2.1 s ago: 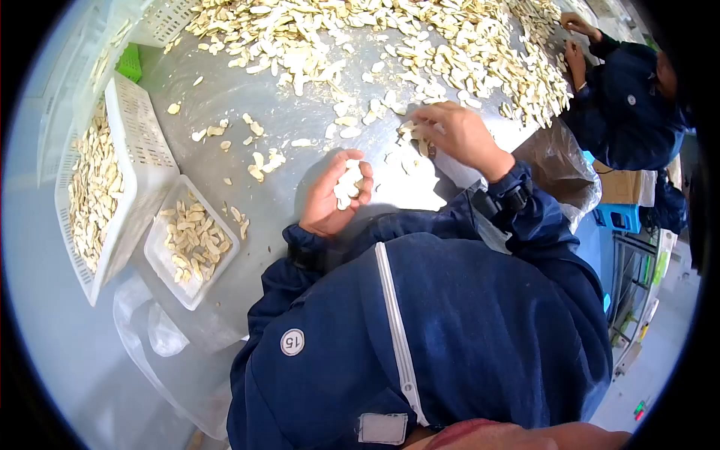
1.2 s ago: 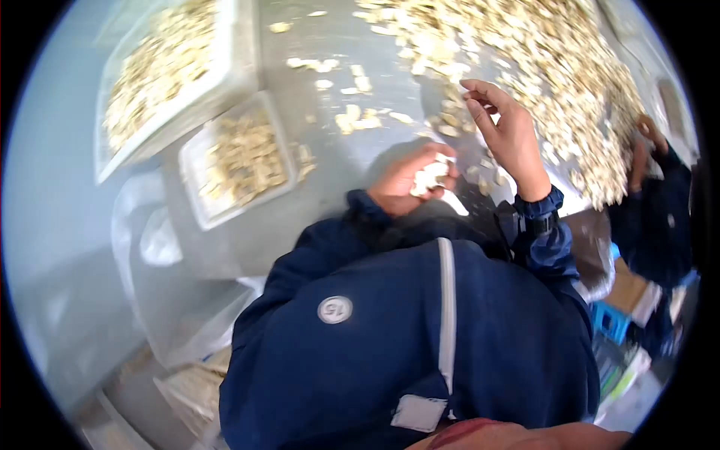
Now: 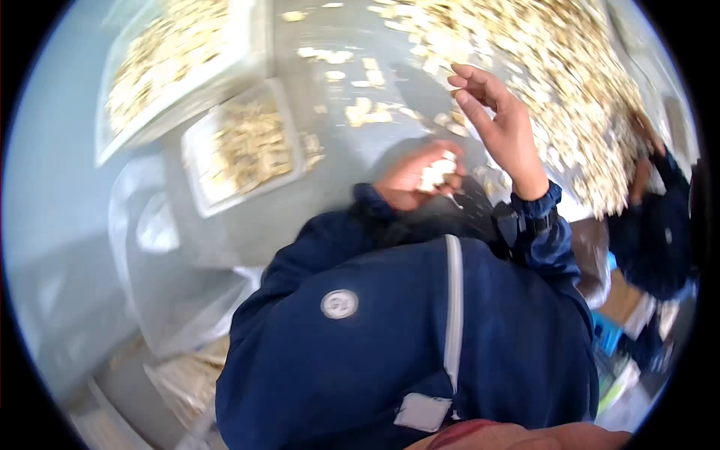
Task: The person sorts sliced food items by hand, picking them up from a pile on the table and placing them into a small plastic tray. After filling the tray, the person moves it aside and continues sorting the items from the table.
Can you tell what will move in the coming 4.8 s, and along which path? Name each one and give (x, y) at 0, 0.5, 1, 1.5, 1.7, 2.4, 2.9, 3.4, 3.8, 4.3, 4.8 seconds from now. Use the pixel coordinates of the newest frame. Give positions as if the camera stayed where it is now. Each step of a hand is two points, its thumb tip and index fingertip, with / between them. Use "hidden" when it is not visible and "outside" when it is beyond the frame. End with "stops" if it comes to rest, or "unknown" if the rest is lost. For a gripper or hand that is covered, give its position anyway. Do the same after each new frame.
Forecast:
right hand: (461, 93)/(457, 67) (508, 177)/(513, 165) (468, 222)/(465, 207) (535, 148)/(539, 140) (540, 149)/(542, 140) (444, 118)/(435, 81) (546, 138)/(559, 119) (581, 195)/(587, 188) (512, 185)/(519, 165) (595, 179)/(605, 171) (590, 181)/(595, 169)

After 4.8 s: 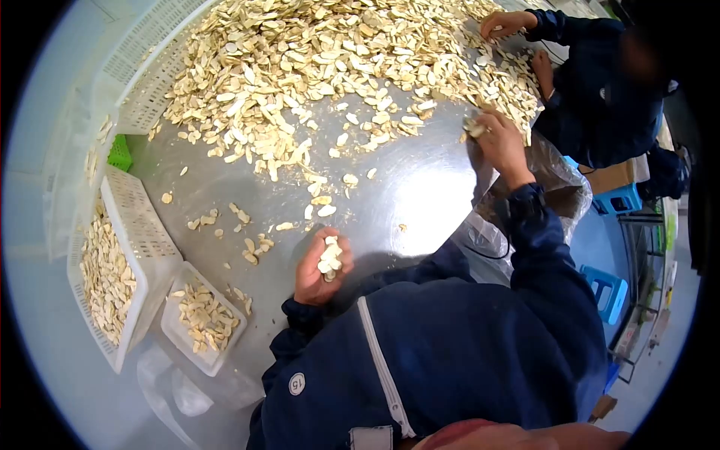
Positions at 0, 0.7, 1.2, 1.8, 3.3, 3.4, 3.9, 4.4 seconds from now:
left hand: (316, 237)/(332, 231) (317, 239)/(335, 233) (312, 234)/(329, 227) (312, 234)/(329, 228) (324, 232)/(339, 227) (325, 232)/(340, 226) (320, 228)/(342, 218) (327, 236)/(341, 218)
right hand: (483, 135)/(480, 120) (248, 181)/(228, 168) (304, 109)/(294, 101) (331, 122)/(318, 102) (357, 101)/(350, 95) (353, 87)/(334, 84) (342, 113)/(345, 110) (397, 196)/(382, 184)

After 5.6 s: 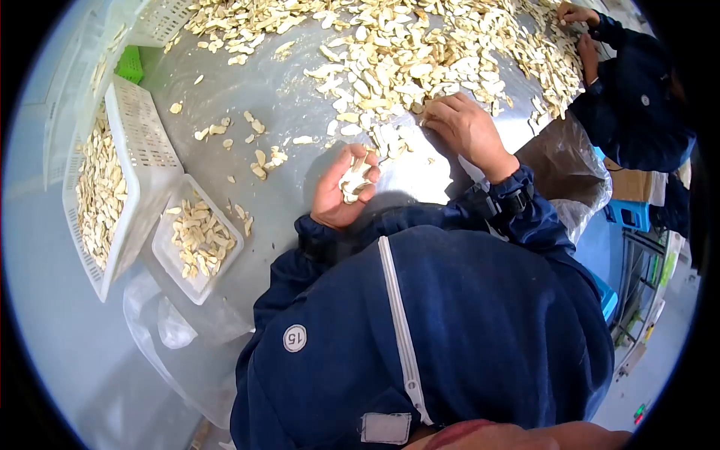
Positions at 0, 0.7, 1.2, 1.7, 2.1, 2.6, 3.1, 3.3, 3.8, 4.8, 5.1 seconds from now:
left hand: (346, 155)/(359, 150) (342, 152)/(363, 148) (345, 153)/(361, 149) (343, 152)/(361, 151) (347, 153)/(363, 149) (345, 148)/(375, 137) (341, 146)/(374, 131) (336, 149)/(368, 135) (333, 148)/(359, 137) stops
right hand: (433, 121)/(423, 110) (419, 131)/(403, 118) (429, 70)/(428, 65) (430, 108)/(422, 87) (429, 119)/(436, 112) (405, 121)/(391, 97) (460, 103)/(459, 81) (435, 117)/(432, 102) (431, 131)/(430, 119) (440, 110)/(436, 98) (449, 110)/(443, 98)

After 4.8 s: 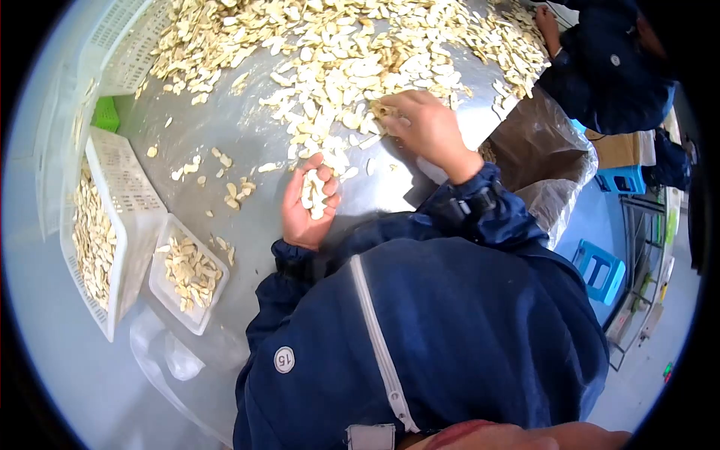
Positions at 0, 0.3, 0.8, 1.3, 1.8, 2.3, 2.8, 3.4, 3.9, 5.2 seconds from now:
handful of pale slices: (314, 193) (313, 193) (315, 193) (321, 196) (342, 204) stops
left hand: (296, 170)/(319, 154) (294, 170)/(318, 155) (296, 169)/(320, 153) (304, 171)/(327, 161) (330, 175)/(350, 176) stops
right hand: (390, 115)/(385, 104) (401, 113)/(393, 102) (432, 81)/(422, 71) (450, 89)/(448, 82) (441, 101)/(439, 86) (443, 95)/(440, 87) (462, 94)/(459, 85) (448, 109)/(441, 97) (443, 111)/(443, 105) (444, 78)/(444, 70)

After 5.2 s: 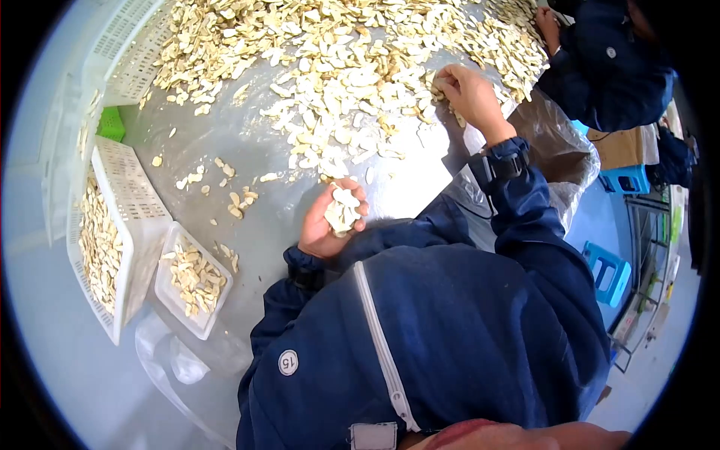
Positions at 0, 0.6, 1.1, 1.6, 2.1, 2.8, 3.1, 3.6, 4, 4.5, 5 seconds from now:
handful of pale slices: (342, 210) (342, 209) (343, 210) (338, 211) (338, 209) (339, 208) (338, 208) (338, 208) (339, 208) (340, 206) (331, 227)
left hand: (329, 186)/(350, 183) (326, 184)/(345, 179) (327, 183)/(352, 181) (323, 186)/(348, 183) (322, 184)/(344, 182) (324, 181)/(347, 178) (321, 182)/(345, 180) (325, 181)/(346, 180) (325, 181)/(347, 181) (326, 182)/(349, 180) (333, 208)/(342, 192)
right hand: (441, 84)/(441, 77) (438, 79)/(433, 69) (368, 112)/(369, 104) (384, 110)/(382, 94) (415, 121)/(411, 112) (393, 140)/(392, 131) (409, 120)/(403, 99) (426, 106)/(424, 92) (426, 114)/(418, 104) (404, 141)/(395, 131) (228, 250)/(195, 223)

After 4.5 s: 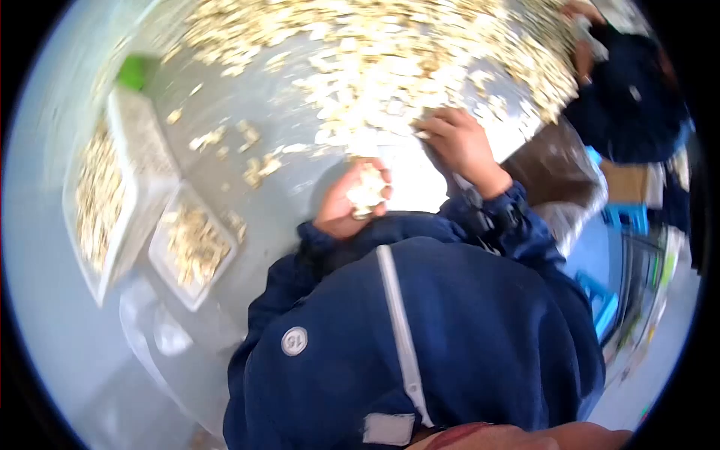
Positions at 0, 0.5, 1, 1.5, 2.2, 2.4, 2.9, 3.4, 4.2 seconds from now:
handful of pale slices: (366, 189) (355, 209) (366, 192) (366, 190) (368, 193) (357, 206) (366, 192) stops
left hand: (356, 163)/(379, 165) (362, 188)/(374, 174) (355, 162)/(378, 167) (355, 162)/(376, 166) (358, 163)/(380, 166) (357, 183)/(371, 167) (357, 161)/(381, 166) stops
right hand: (438, 136)/(431, 125) (253, 213)/(220, 178) (466, 158)/(462, 144) (438, 132)/(434, 120) (401, 112)/(399, 106) (275, 199)/(236, 174) (479, 104)/(470, 89) (439, 94)/(439, 86) (459, 126)/(453, 121)

